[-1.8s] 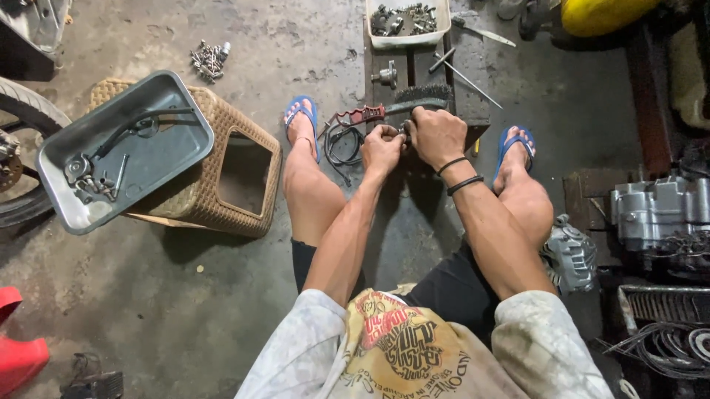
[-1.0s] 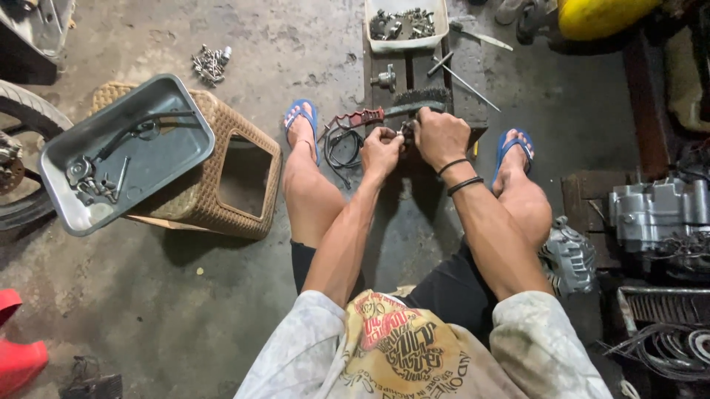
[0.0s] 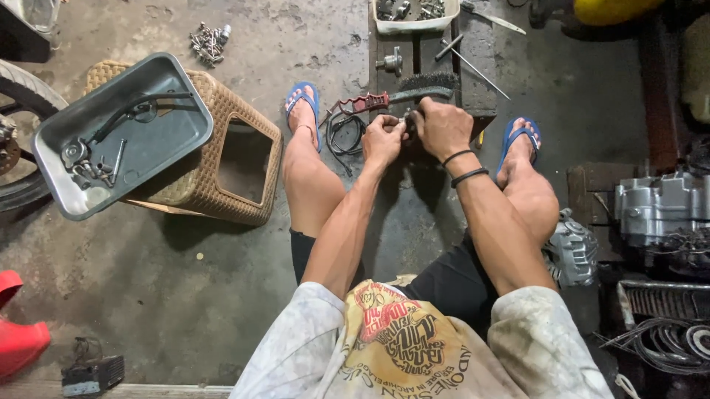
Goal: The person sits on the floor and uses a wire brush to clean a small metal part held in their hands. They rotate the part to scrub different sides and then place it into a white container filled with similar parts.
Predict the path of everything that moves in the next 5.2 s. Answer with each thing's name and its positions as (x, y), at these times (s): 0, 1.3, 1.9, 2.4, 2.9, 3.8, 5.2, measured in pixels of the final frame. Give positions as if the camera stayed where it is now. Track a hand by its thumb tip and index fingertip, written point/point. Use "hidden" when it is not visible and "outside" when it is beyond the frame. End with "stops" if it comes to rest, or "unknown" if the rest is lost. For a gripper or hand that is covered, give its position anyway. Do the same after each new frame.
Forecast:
small dark piece of sandpaper: (412, 115) hidden hidden hidden hidden hidden (428, 107)
right hand: (417, 114)/(426, 114) (413, 119)/(422, 117) (414, 113)/(425, 114) (412, 114)/(421, 114) (412, 118)/(420, 117) (415, 114)/(424, 113) (433, 105)/(442, 104)

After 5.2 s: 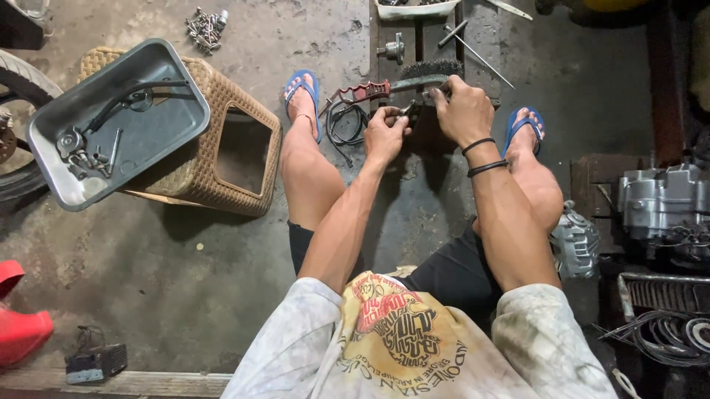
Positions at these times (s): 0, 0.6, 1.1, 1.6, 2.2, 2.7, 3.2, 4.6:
small dark piece of sandpaper: (430, 95) (418, 108) (413, 99) (415, 111) hidden hidden hidden hidden
right hand: (436, 94)/(445, 92) (421, 106)/(428, 103) (418, 97)/(427, 97) (418, 112)/(428, 109) (419, 113)/(428, 110) (417, 109)/(427, 104) (417, 111)/(423, 104) (417, 100)/(423, 97)

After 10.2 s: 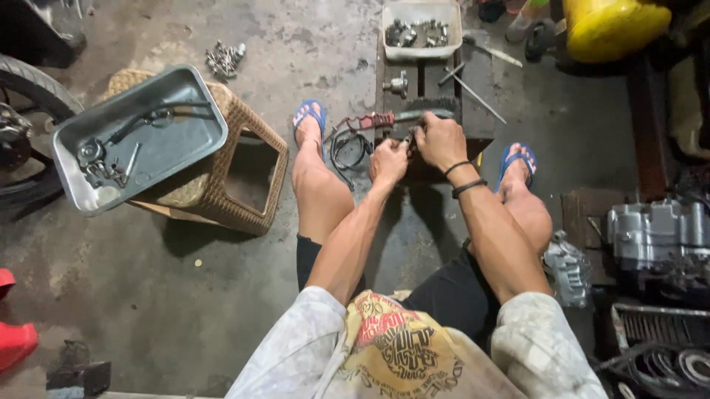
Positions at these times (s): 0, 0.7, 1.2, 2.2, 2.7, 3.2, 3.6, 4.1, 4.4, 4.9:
small metal rocker arm: (407, 141) (408, 139) (418, 138) (442, 159) (443, 158) (444, 157) (442, 155) (442, 154) (442, 155) (449, 160)
small dark piece of sandpaper: hidden (418, 140) (483, 111) (451, 125) stops
left hand: (403, 143)/(404, 146) (404, 144)/(404, 146) (412, 143)/(412, 144) (434, 164)/(440, 155) (445, 172)/(442, 155) (443, 167)/(444, 150) (442, 165)/(442, 146) (438, 164)/(438, 153) (435, 155)/(439, 165) (438, 161)/(445, 163)
right hand: (421, 131)/(423, 128) (424, 139)/(425, 135) (484, 117)/(485, 116) (450, 129)/(449, 124) (455, 124)/(455, 126) stops

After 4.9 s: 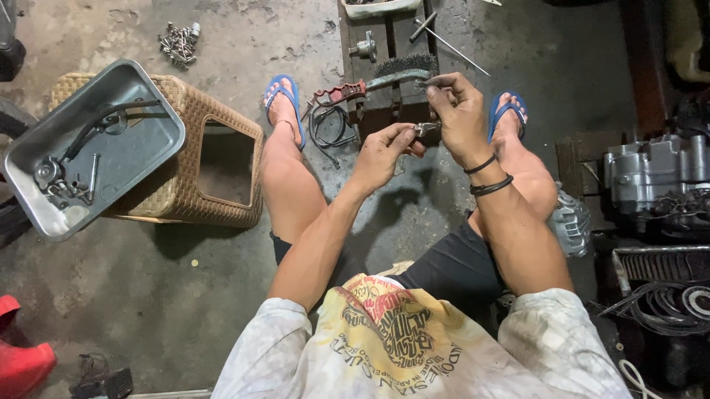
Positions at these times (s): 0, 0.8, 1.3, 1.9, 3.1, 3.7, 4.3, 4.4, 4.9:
small metal rocker arm: (424, 129) (424, 121) (387, 102) (377, 113) stops
small dark piece of sandpaper: (426, 83) (430, 75) (443, 76) (398, 101) hidden hidden hidden hidden hidden
left hand: (411, 132)/(421, 132) (413, 125)/(420, 116) (386, 111)/(380, 103) (376, 122)/(371, 121) (377, 119)/(374, 119) stops
right hand: (429, 89)/(429, 88) (434, 81)/(433, 75) (445, 82)/(444, 76) (402, 103)/(403, 98) (383, 106)/(387, 100) (386, 101)/(390, 96) (381, 105)/(388, 99) (382, 100)/(390, 96) (384, 105)/(389, 99)

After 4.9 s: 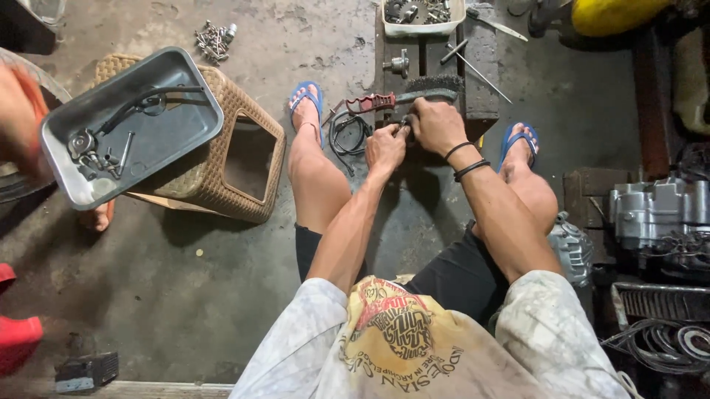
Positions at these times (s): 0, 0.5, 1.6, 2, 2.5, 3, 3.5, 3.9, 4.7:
small metal rocker arm: (403, 123) (404, 123) (403, 120) (404, 121) (403, 124) (404, 122) (403, 122) (405, 122) (434, 124)
small dark piece of sandpaper: hidden hidden hidden hidden (412, 116) hidden hidden hidden (470, 79)
left hand: (407, 129)/(405, 127) (407, 128)/(404, 127) (406, 127)/(404, 128) (407, 128)/(404, 128) (406, 128)/(403, 127) (407, 129)/(404, 128) (405, 128)/(403, 126) (406, 126)/(404, 129) (434, 129)/(438, 129)
right hand: (413, 116)/(418, 111) (414, 116)/(418, 111) (416, 109)/(420, 107) (416, 109)/(421, 106) (415, 114)/(418, 108) (416, 110)/(422, 107) (410, 116)/(414, 112) (418, 111)/(424, 107) (468, 83)/(468, 86)

